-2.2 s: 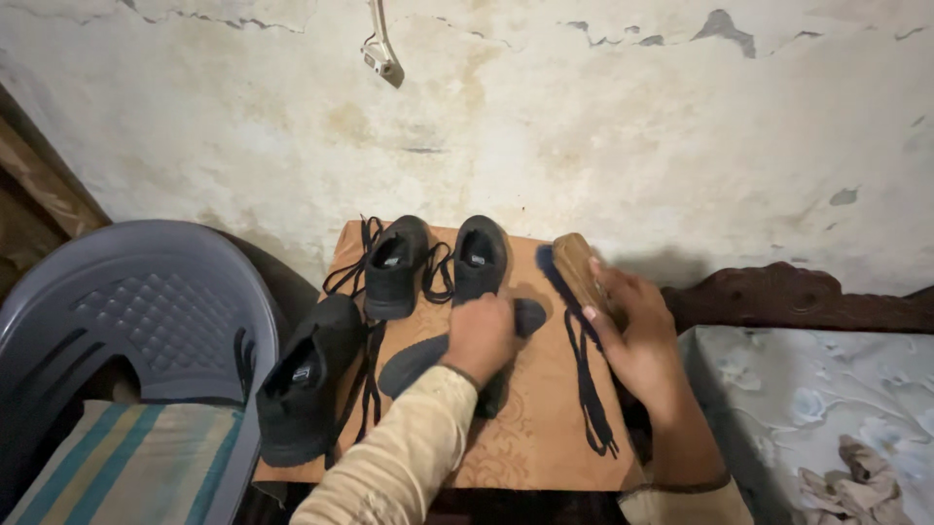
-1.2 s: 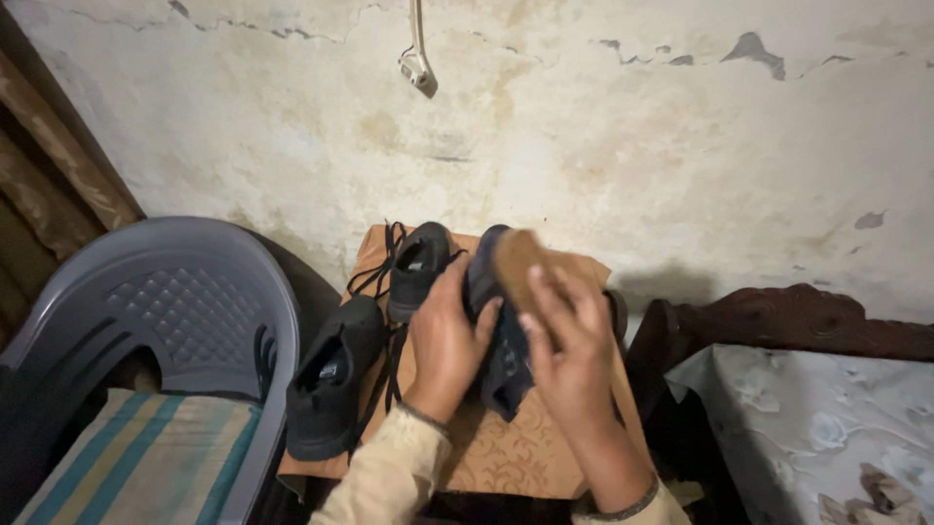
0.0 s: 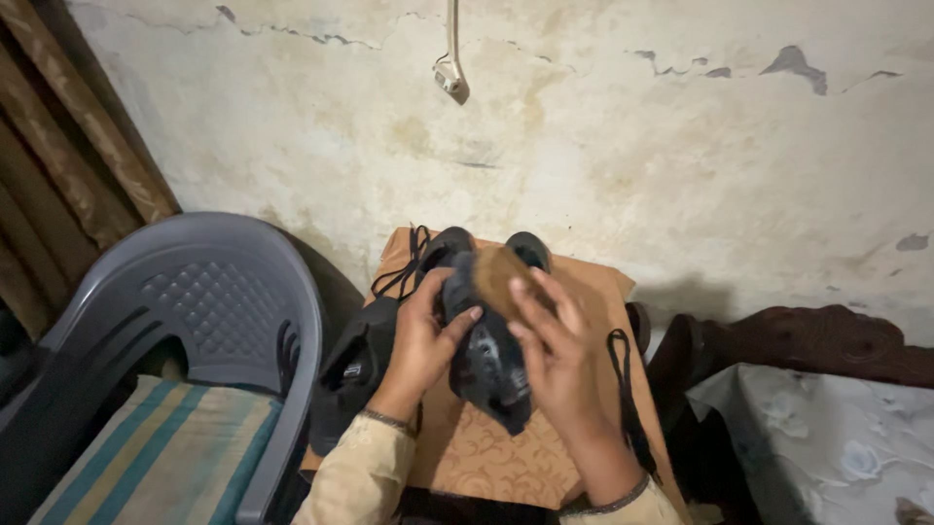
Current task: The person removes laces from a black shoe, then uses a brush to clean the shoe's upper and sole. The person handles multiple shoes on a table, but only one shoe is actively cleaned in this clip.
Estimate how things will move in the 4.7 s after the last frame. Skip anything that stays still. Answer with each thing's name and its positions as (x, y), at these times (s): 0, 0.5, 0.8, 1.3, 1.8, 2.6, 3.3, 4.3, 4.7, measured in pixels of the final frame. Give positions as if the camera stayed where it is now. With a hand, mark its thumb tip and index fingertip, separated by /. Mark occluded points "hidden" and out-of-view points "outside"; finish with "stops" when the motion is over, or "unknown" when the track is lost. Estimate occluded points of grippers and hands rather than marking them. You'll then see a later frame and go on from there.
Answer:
wooden shoe brush: (505, 286) (474, 293) (537, 321) (507, 348) (482, 337) (456, 342) (443, 303) (514, 361) (512, 365)
black shoe: (487, 353) (481, 354) (451, 341) (454, 343) (433, 348) (423, 353) (430, 363) (461, 363) (463, 360)
left hand: (479, 312)/(468, 274) (464, 307)/(455, 268) (429, 308)/(421, 268) (418, 256)/(428, 259) (416, 244)/(416, 253) (394, 250)/(398, 254) (413, 243)/(419, 250) (442, 272)/(428, 266) (437, 278)/(420, 278)
right hand: (510, 324)/(510, 282) (498, 328)/(488, 292) (535, 343)/(539, 298) (506, 371)/(520, 323) (472, 373)/(486, 320) (455, 382)/(458, 334) (450, 350)/(443, 307) (510, 390)/(519, 338) (509, 407)/(508, 356)

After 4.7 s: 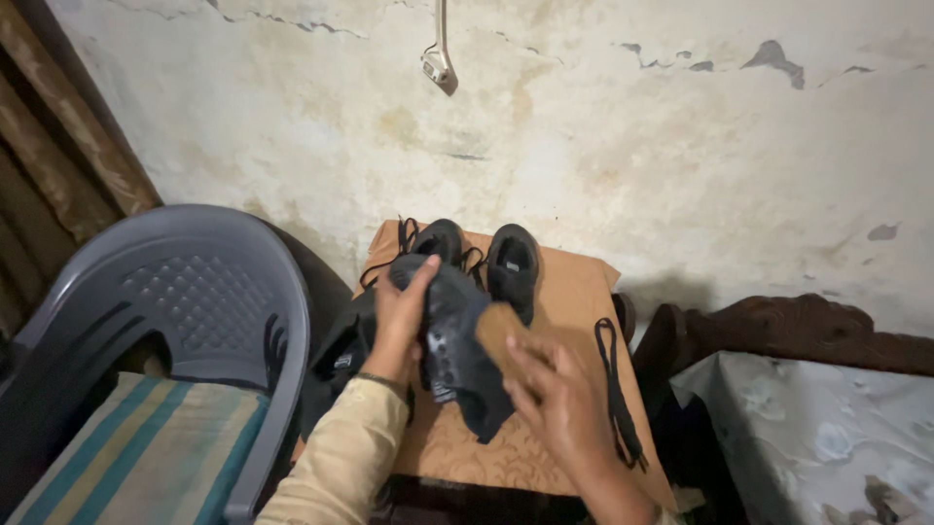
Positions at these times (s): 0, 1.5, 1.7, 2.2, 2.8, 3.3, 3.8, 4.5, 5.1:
wooden shoe brush: (508, 347) (546, 310) (594, 303) (611, 310) (631, 294) (696, 322) (659, 342) (600, 347) (436, 373)
black shoe: (458, 344) (518, 355) (512, 338) (517, 337) (537, 325) (523, 308) (551, 365) (531, 320) (531, 320)
black shoe: hidden (353, 360) (353, 360) (353, 360) (353, 360) (353, 360) (353, 360) (353, 360) (365, 380)
left hand: (433, 261)/(415, 263) (524, 330)/(520, 275) (511, 319)/(511, 275) (516, 323)/(514, 279) (533, 295)/(522, 258) (480, 308)/(438, 298) (537, 405)/(478, 371) (457, 389)/(440, 371) (346, 370)/(328, 357)
right hand: (505, 388)/(504, 338) (556, 355)/(546, 321) (604, 338)/(597, 303) (624, 322)/(603, 302) (640, 323)/(625, 298) (707, 350)/(729, 302) (667, 361)/(679, 313) (617, 355)/(622, 293) (443, 372)/(447, 324)

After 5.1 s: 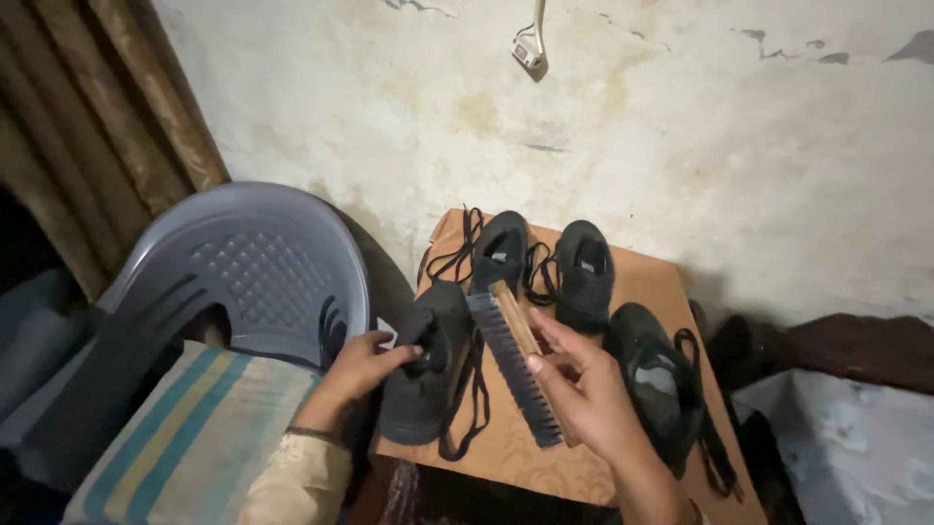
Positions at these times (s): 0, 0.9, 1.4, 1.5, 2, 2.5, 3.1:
wooden shoe brush: (521, 362) (574, 323) (557, 328) (568, 324) (553, 317) (549, 270) (548, 253)
black shoe: (426, 360) (497, 326) (488, 303) (490, 310) (519, 342) (522, 358) (519, 350)
left hand: (411, 348)/(390, 334) (443, 351)/(482, 299) (486, 308)/(484, 277) (489, 314)/(478, 277) (511, 324)/(510, 265) (531, 309)/(528, 263) (515, 298)/(507, 253)
right hand: (530, 361)/(534, 312) (578, 349)/(600, 300) (565, 357)/(580, 306) (574, 352)/(591, 299) (549, 356)/(556, 298) (557, 306)/(543, 269) (563, 295)/(556, 252)

